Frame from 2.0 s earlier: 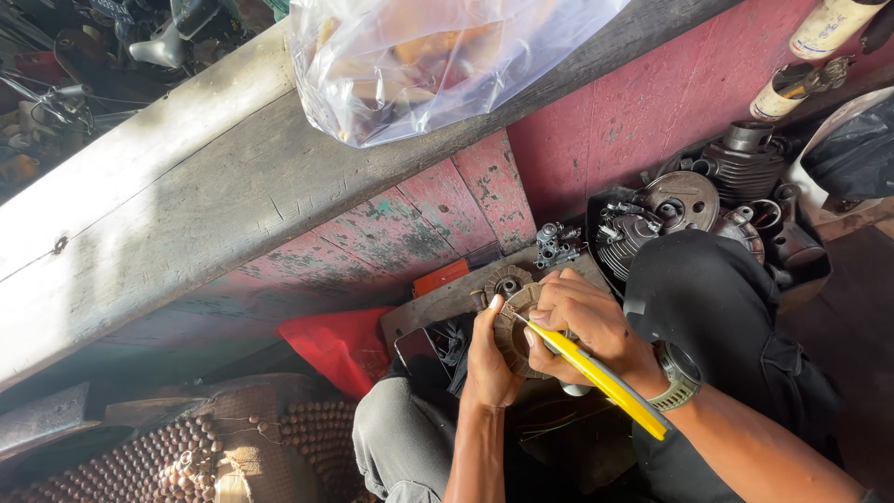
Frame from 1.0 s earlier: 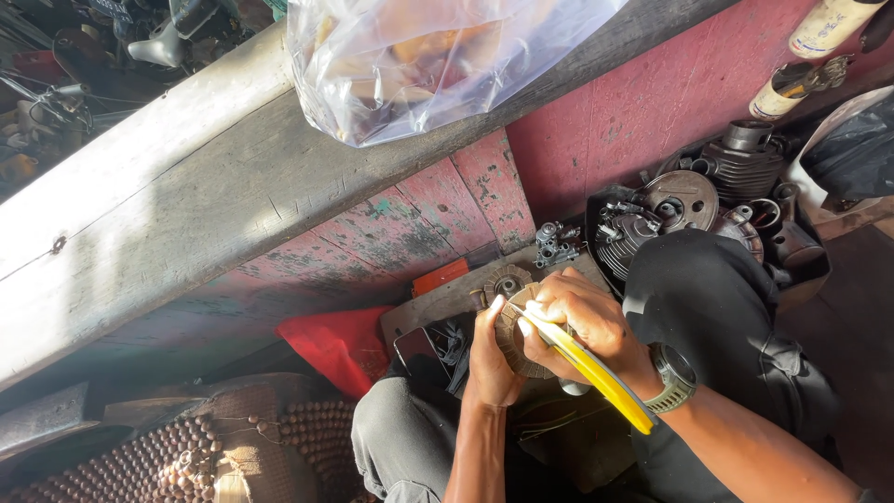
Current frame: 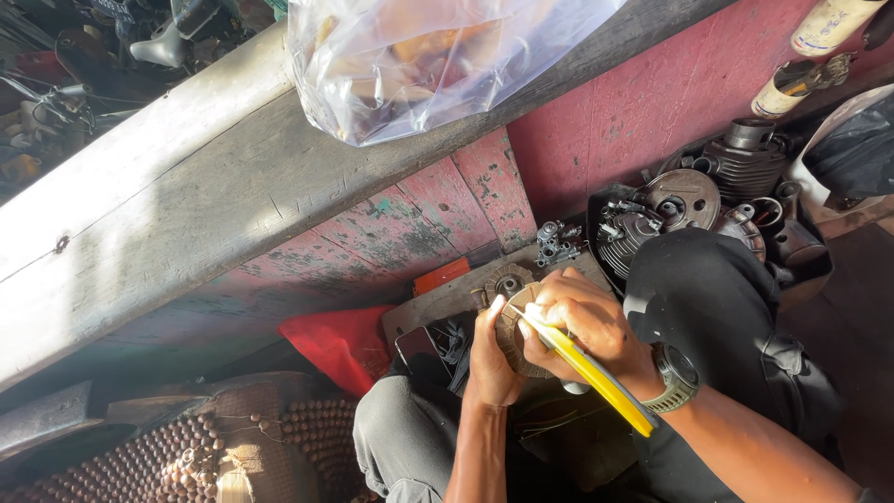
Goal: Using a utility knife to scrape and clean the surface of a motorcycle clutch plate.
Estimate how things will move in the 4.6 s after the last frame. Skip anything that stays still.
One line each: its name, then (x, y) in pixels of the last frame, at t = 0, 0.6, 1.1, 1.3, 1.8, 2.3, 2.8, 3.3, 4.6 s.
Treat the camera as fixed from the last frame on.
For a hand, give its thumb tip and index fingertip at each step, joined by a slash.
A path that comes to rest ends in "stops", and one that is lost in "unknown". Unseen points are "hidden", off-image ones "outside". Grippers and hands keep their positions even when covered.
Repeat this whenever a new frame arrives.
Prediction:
yellow utility knife: (590, 370) (587, 376) (586, 375) (587, 379) (588, 377) (591, 376) (594, 369) (633, 376) (658, 364)
brown ring-shaped clutch plate: (534, 331) (531, 330) (530, 331) (528, 332) (530, 332) (528, 330) (531, 330) (556, 323) (577, 325)
left hand: (492, 303)/(536, 302) (491, 295)/(526, 306) (491, 297)/(527, 305) (491, 295)/(524, 300) (493, 295)/(531, 300) (490, 296)/(533, 302) (490, 295)/(537, 295) (522, 268)/(579, 268) (545, 294)/(590, 286)
right hand: (519, 317)/(545, 328) (518, 312)/(532, 326) (514, 315)/(530, 325) (518, 322)/(532, 331) (514, 322)/(538, 334) (515, 321)/(538, 333) (521, 317)/(549, 328) (547, 322)/(572, 330) (593, 309)/(612, 312)

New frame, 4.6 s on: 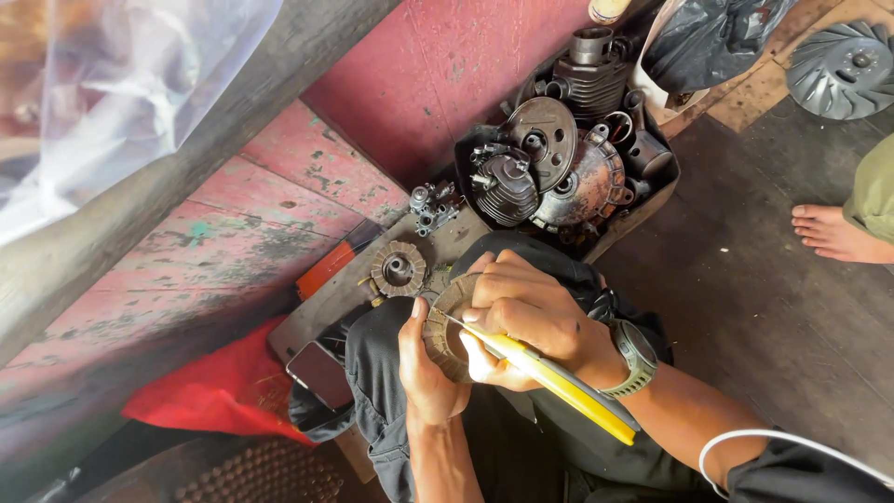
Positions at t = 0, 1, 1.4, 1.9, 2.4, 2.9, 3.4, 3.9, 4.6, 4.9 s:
yellow utility knife: (548, 376) (529, 345) (528, 343) (526, 343) (526, 336) (521, 338) (522, 356) (518, 378) (515, 387) (515, 380)
brown ring-shaped clutch plate: (462, 331) (458, 305) (455, 302) (447, 303) (447, 305) (448, 305) (445, 309) (439, 321) (439, 332) (439, 324)
left hand: (417, 307)/(466, 280) (417, 282)/(470, 265) (414, 282)/(454, 271) (404, 281)/(451, 262) (401, 283)/(449, 267) (401, 282)/(448, 271) (401, 286)/(459, 259) (392, 301)/(453, 257) (391, 313)/(451, 270) (392, 310)/(450, 265)
right hand: (467, 322)/(483, 329) (457, 299)/(476, 300) (454, 294)/(477, 298) (453, 292)/(467, 292) (449, 287)/(470, 287) (452, 287)/(468, 289) (446, 299)/(466, 304) (437, 328)/(464, 328) (442, 345)/(463, 345) (438, 333)/(456, 331)

